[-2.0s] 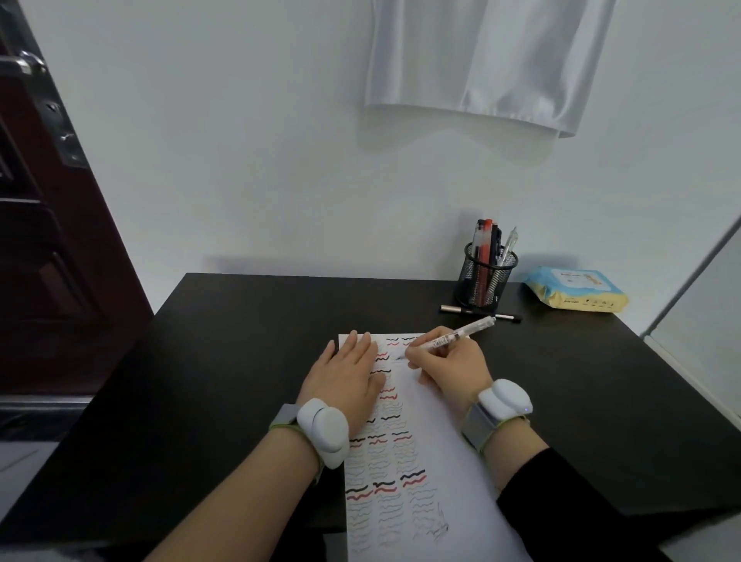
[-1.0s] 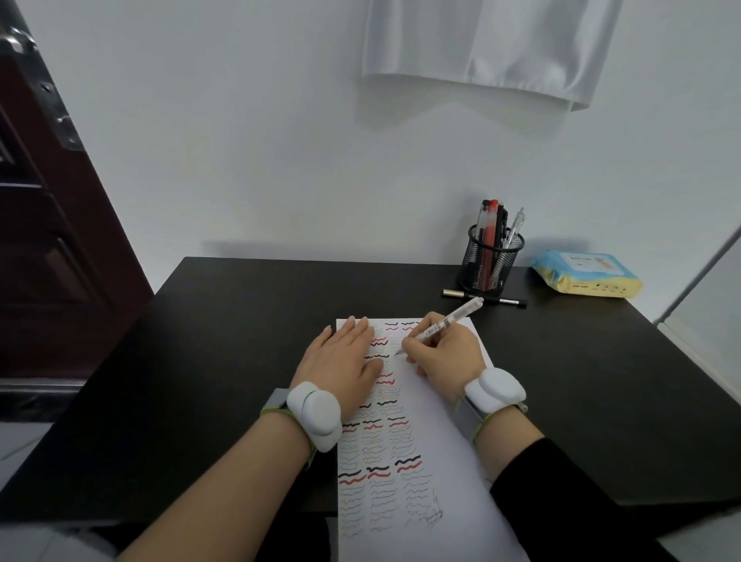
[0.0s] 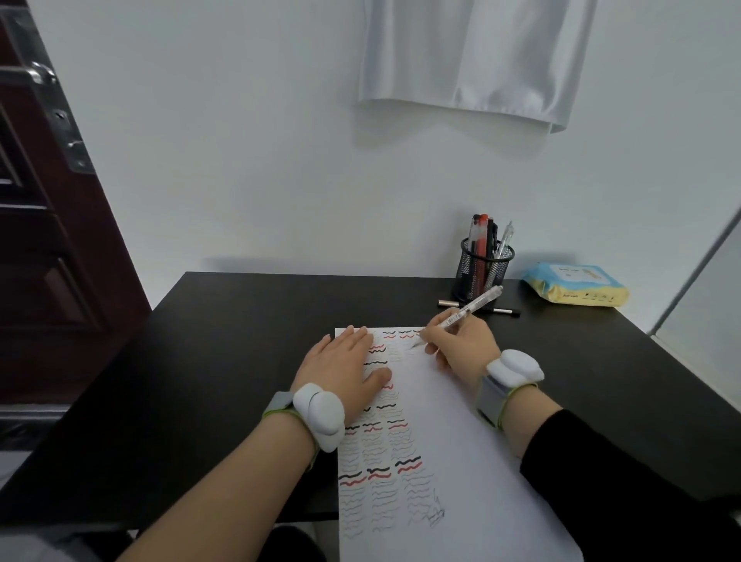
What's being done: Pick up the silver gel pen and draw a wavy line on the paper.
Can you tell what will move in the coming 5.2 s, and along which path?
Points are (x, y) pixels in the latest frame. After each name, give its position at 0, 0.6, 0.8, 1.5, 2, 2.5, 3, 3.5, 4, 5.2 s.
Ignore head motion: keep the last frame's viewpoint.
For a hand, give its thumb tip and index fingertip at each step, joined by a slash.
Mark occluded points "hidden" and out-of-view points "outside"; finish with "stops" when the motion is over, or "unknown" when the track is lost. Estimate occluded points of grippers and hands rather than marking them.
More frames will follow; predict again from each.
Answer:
silver gel pen: (456, 316) (453, 325) (453, 325) (466, 320) (469, 322) (465, 322) (471, 319) (475, 318) (484, 317) (471, 323)
left hand: (389, 362)/(374, 323) (388, 363)/(374, 324) (388, 362)/(374, 324) (388, 361)/(373, 325) (389, 362)/(374, 324) (389, 362)/(374, 324) (389, 362)/(374, 324) (389, 361)/(373, 324) (389, 360)/(374, 322) (440, 344)/(432, 339)
right hand: (426, 334)/(427, 336) (419, 341)/(426, 347) (420, 341)/(426, 348) (437, 339)/(439, 342) (441, 339)/(442, 344) (439, 340)/(441, 344) (445, 337)/(446, 341) (450, 333)/(450, 336) (450, 325)/(451, 328) (473, 298)/(457, 339)

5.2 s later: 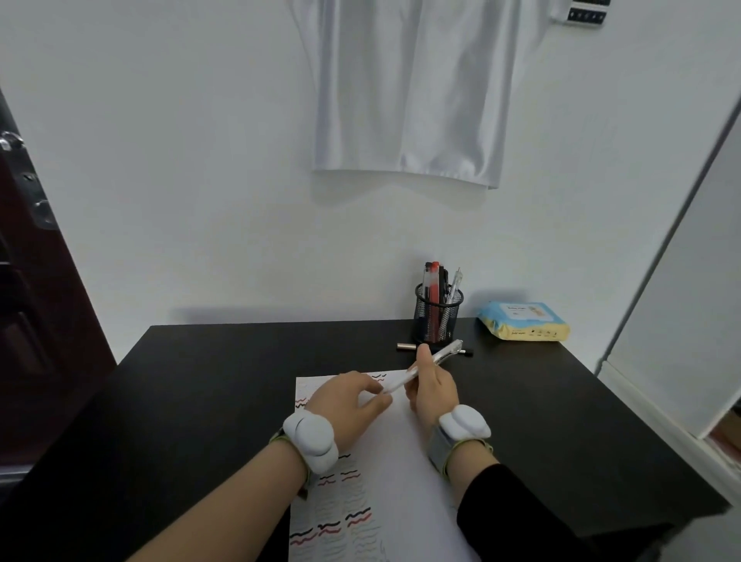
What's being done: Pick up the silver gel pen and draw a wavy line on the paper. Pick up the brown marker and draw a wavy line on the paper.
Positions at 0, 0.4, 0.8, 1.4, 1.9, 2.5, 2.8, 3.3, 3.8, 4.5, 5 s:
silver gel pen: (419, 370) (416, 363) (403, 359) (405, 364) (414, 358) (459, 267) (453, 262) (451, 280) hidden hidden hidden
black-barreled brown marker: (437, 349) (437, 349) (437, 349) (437, 349) (437, 349) (437, 349) (437, 349) (437, 349) (437, 349) (434, 348) (423, 340)
light brown marker cap: (406, 346) (406, 346) (406, 346) (406, 346) (406, 346) (406, 346) (406, 346) (406, 346) (406, 346) (407, 346) (398, 326)
left hand: (390, 393)/(385, 386) (381, 382)/(380, 393) (373, 378)/(374, 396) (371, 381)/(372, 396) (380, 383)/(373, 369) (372, 394)/(358, 362) (372, 393)/(355, 359) (374, 391)/(356, 358) (373, 392)/(356, 359) (372, 391)/(355, 358) (360, 380)/(350, 351)
right hand: (421, 344)/(408, 385) (414, 342)/(406, 381) (428, 337)/(436, 333) (418, 345)/(438, 332) (415, 349)/(448, 320) (464, 263)/(486, 224) (457, 255)/(478, 219) (451, 279)/(455, 254) (453, 288)/(446, 256) (448, 350)/(453, 337) (435, 347)/(441, 354)

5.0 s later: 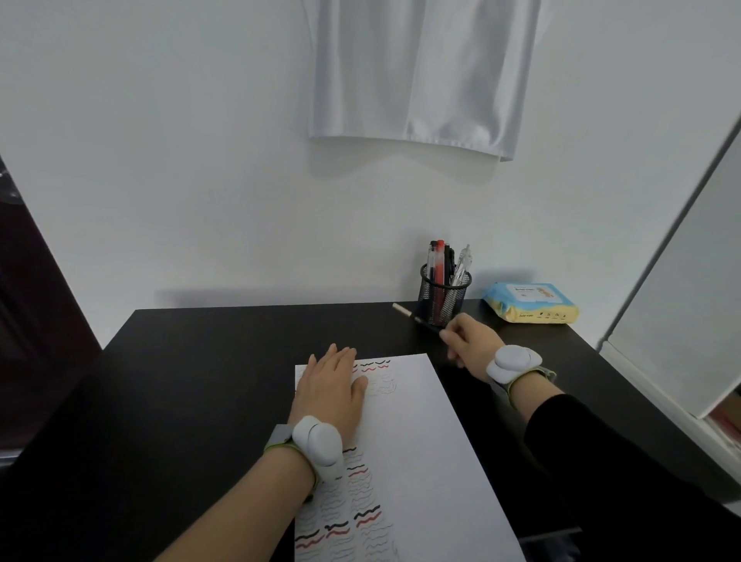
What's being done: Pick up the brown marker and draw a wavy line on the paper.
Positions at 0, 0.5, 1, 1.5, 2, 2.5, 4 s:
black-barreled brown marker: (428, 324) (396, 352) (390, 351) (371, 355) (348, 341) (450, 312) (403, 349)
light brown marker cap: (402, 309) (389, 334) (371, 367) (358, 364) (339, 349) (287, 365) (326, 347)
left hand: (365, 368)/(353, 337) (367, 372)/(366, 347) (377, 369)/(374, 367) (359, 364)/(357, 383) (334, 348)/(330, 370) (291, 356)/(288, 368) (322, 348)/(327, 330)
right hand: (441, 332)/(447, 339) (411, 327)/(412, 340) (391, 327)/(391, 346) (375, 337)/(375, 348) (353, 326)/(351, 333) (449, 306)/(454, 311) (386, 350)/(382, 346)

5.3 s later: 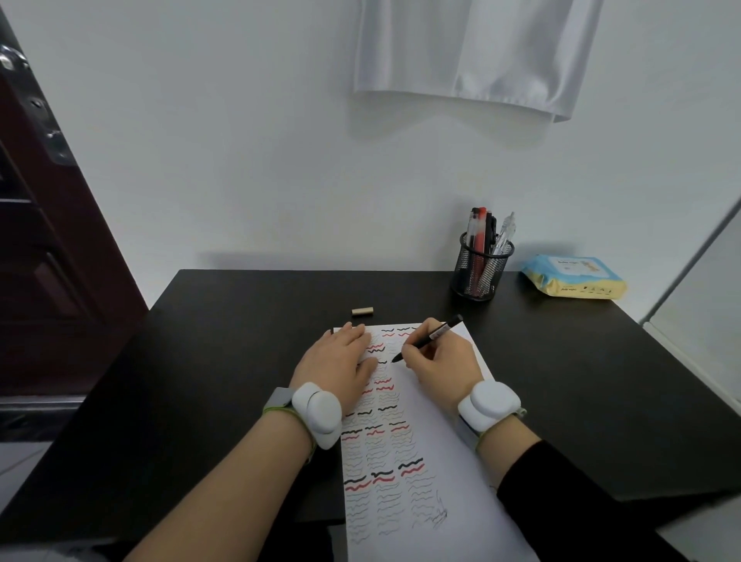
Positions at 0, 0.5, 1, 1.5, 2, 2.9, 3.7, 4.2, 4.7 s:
black-barreled brown marker: (428, 338) (428, 339) (433, 336) (454, 331) (442, 335) (452, 333) (475, 319) (467, 341) (464, 343)
right hand: (408, 343)/(408, 347) (408, 345)/(407, 348) (415, 344)/(414, 347) (436, 338)/(436, 343) (426, 340)/(424, 347) (433, 336)/(435, 345) (451, 323)/(447, 324) (445, 347)/(441, 349) (443, 349)/(443, 356)

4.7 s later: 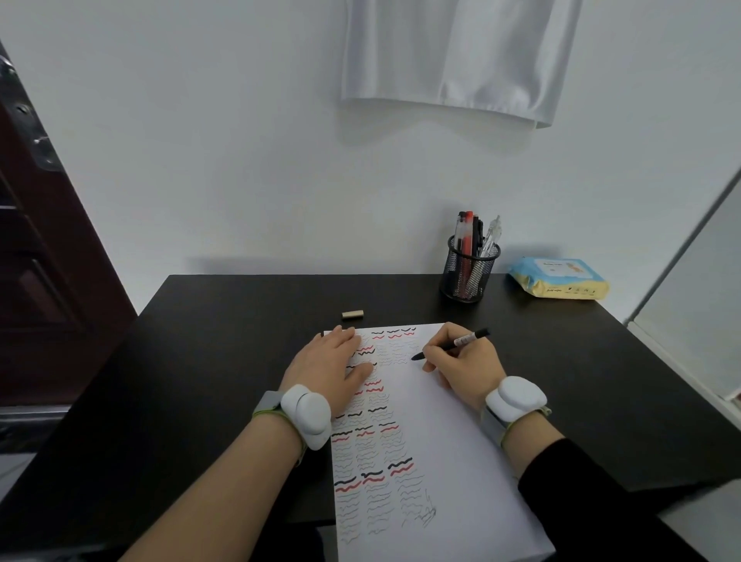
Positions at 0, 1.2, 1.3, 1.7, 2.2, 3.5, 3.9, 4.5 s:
black-barreled brown marker: (452, 344) (463, 340) (463, 338) (466, 339) (469, 339) (466, 333) (475, 327) (470, 308)
light brown marker cap: (353, 314) (353, 314) (353, 314) (353, 314) (354, 313) (356, 302) (363, 316) (381, 328)
left hand: (371, 356)/(361, 324) (370, 356)/(361, 325) (370, 356)/(361, 325) (371, 357)/(360, 325) (354, 324)/(347, 303) (351, 299)/(346, 304) (360, 313)/(356, 319) (377, 328)/(373, 332)
right hand: (432, 351)/(432, 357) (447, 345)/(446, 351) (447, 344)/(445, 349) (449, 346)/(448, 351) (451, 346)/(447, 352) (440, 333)/(444, 337) (464, 325)/(452, 326) (481, 288)/(470, 301)

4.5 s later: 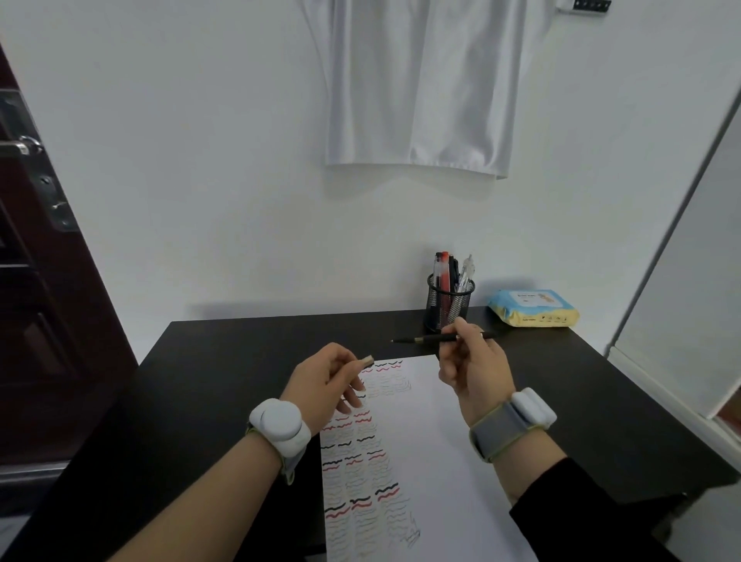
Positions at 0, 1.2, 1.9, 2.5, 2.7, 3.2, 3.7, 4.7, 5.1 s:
black-barreled brown marker: (443, 338) (423, 356) (405, 364) (402, 353) (410, 352) (403, 348) (403, 355) (480, 263) (471, 261)
light brown marker cap: (366, 360) (378, 369) (366, 371) (370, 351) (380, 347) (370, 341) (372, 356) (452, 286) (461, 284)
left hand: (361, 360)/(359, 364) (370, 370)/(375, 369) (364, 359)/(370, 385) (363, 340)/(370, 361) (372, 336)/(377, 351) (367, 327)/(360, 352) (371, 348)/(367, 373) (436, 321)/(432, 312) (439, 315)/(431, 288)
right hand: (452, 320)/(443, 333) (428, 339)/(423, 349) (416, 362)/(418, 363) (418, 343)/(436, 361) (427, 345)/(444, 362) (419, 341)/(436, 357) (415, 346)/(426, 358) (484, 259)/(480, 259) (474, 249)/(478, 243)

